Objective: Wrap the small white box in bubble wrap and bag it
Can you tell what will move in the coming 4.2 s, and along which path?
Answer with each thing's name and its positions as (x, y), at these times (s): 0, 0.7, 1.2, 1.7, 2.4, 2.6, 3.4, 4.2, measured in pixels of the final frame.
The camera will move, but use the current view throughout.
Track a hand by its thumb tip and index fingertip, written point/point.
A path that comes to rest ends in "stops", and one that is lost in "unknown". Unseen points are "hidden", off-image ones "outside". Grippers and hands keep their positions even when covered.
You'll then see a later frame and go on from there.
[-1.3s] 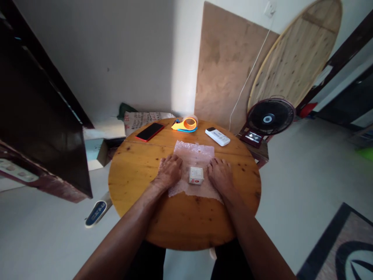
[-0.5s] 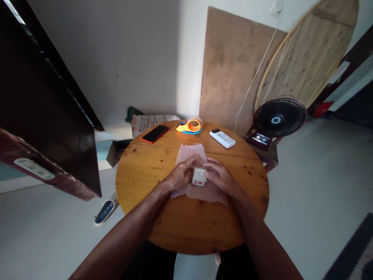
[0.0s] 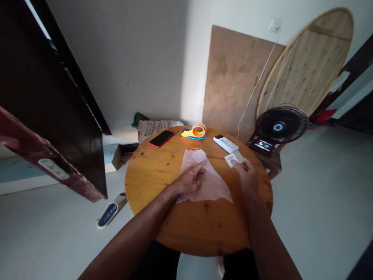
small white box: (234, 159) (239, 167) stops
pink bubble wrap sheet: (204, 179) (196, 179) (203, 179) (202, 178) (202, 180) (201, 180) (200, 185) (199, 183)
left hand: (197, 184)/(204, 162) (200, 182)/(204, 160) (198, 183)/(208, 166) (199, 176)/(197, 165) (198, 177)/(197, 164) (197, 179)/(197, 165) (195, 184)/(197, 168) (199, 183)/(197, 170)
right hand: (232, 163)/(233, 160) (205, 187)/(202, 193) (212, 169)/(212, 167) (210, 169)/(215, 162) (217, 169)/(214, 165) (214, 170)/(212, 165) (215, 170)/(215, 168) unknown

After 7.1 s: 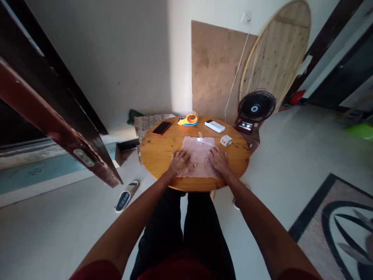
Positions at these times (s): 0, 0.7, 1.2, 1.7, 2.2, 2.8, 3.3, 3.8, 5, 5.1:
small white box: (226, 141) (226, 141) (226, 141) (226, 141) (226, 141) (224, 136) (222, 131) (184, 150) (196, 156) (202, 157)
left hand: (195, 165)/(192, 157) (195, 150)/(195, 144) (199, 154)/(198, 144) (196, 154)/(195, 144) (200, 159)/(197, 148) unknown
right hand: (212, 153)/(211, 151) (206, 144)/(204, 141) (203, 147)/(206, 142) (205, 146)/(205, 142) (208, 146)/(207, 142) (220, 139)/(224, 132) (223, 130)/(225, 124) (183, 147)/(180, 143) (196, 151)/(191, 150) (201, 152)/(197, 151)

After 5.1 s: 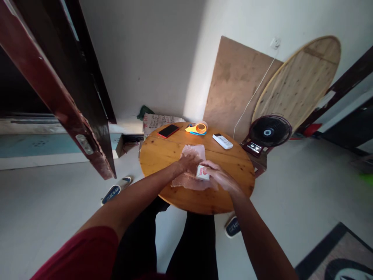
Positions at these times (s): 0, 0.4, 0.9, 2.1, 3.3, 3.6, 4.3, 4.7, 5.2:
small white box: (203, 173) (209, 171) (202, 169) (197, 164) (195, 165) (196, 165) (197, 165) (197, 165) hidden
pink bubble wrap sheet: hidden (197, 169) (194, 170) (194, 171) (192, 171) (193, 171) (196, 171) (198, 162) (200, 161)
right hand: (204, 169)/(199, 165) (209, 169)/(207, 164) (204, 168)/(200, 160) (202, 163)/(200, 157) (197, 170)/(197, 161) (198, 170)/(197, 161) (207, 160)/(201, 158) (217, 156)/(205, 155) (207, 161)/(206, 162)

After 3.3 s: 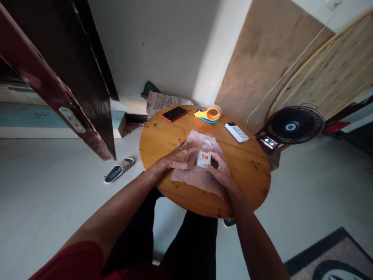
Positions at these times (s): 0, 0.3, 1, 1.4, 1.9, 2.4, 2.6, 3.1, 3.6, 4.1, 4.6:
pink bubble wrap sheet: (199, 165) (199, 165) (204, 167) (208, 157) (210, 156) (207, 155) stops
left hand: (193, 165)/(202, 146) (194, 166)/(202, 147) (189, 185)/(199, 173) (201, 164)/(202, 159) (207, 156)/(201, 155) (205, 156)/(202, 154) (204, 156)/(203, 154) (202, 155)/(199, 151) (191, 153)/(190, 152) (191, 156)/(184, 155) (197, 155)/(193, 155)
right hand: (206, 165)/(206, 154) (206, 166)/(206, 154) (220, 156)/(212, 151) (233, 152)/(217, 148) (219, 157)/(217, 156) (217, 158)/(219, 158) (217, 159)/(217, 154) (207, 165)/(204, 160) stops

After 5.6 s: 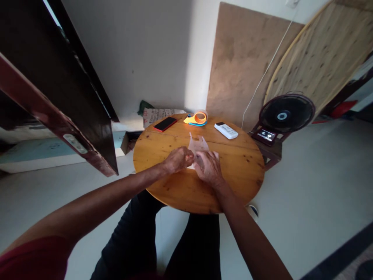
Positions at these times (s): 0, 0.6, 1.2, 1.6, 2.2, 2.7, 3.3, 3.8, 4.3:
pink bubble wrap sheet: (197, 152) (200, 154) (199, 154) (198, 154) (197, 153) (195, 150) (191, 151) stops
right hand: (196, 164)/(196, 155) (210, 155)/(209, 153) (209, 160)/(211, 158) (207, 160)/(207, 160) (206, 160)/(208, 160) (197, 152)/(202, 142) (195, 155)/(198, 144) (193, 162)/(191, 148) (194, 163)/(191, 148)

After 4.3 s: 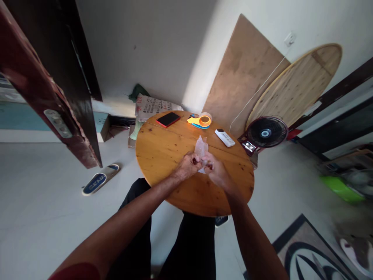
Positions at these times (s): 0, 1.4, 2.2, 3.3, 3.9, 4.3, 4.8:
left hand: (201, 164)/(198, 164) (203, 138)/(201, 144) (198, 147)/(197, 148) (205, 165)/(203, 169) stops
right hand: (206, 168)/(203, 153) (207, 166)/(203, 157) (207, 166)/(202, 157) (207, 146)/(208, 150) (202, 144)/(203, 146) (204, 144)/(205, 144) (206, 141)/(208, 143)

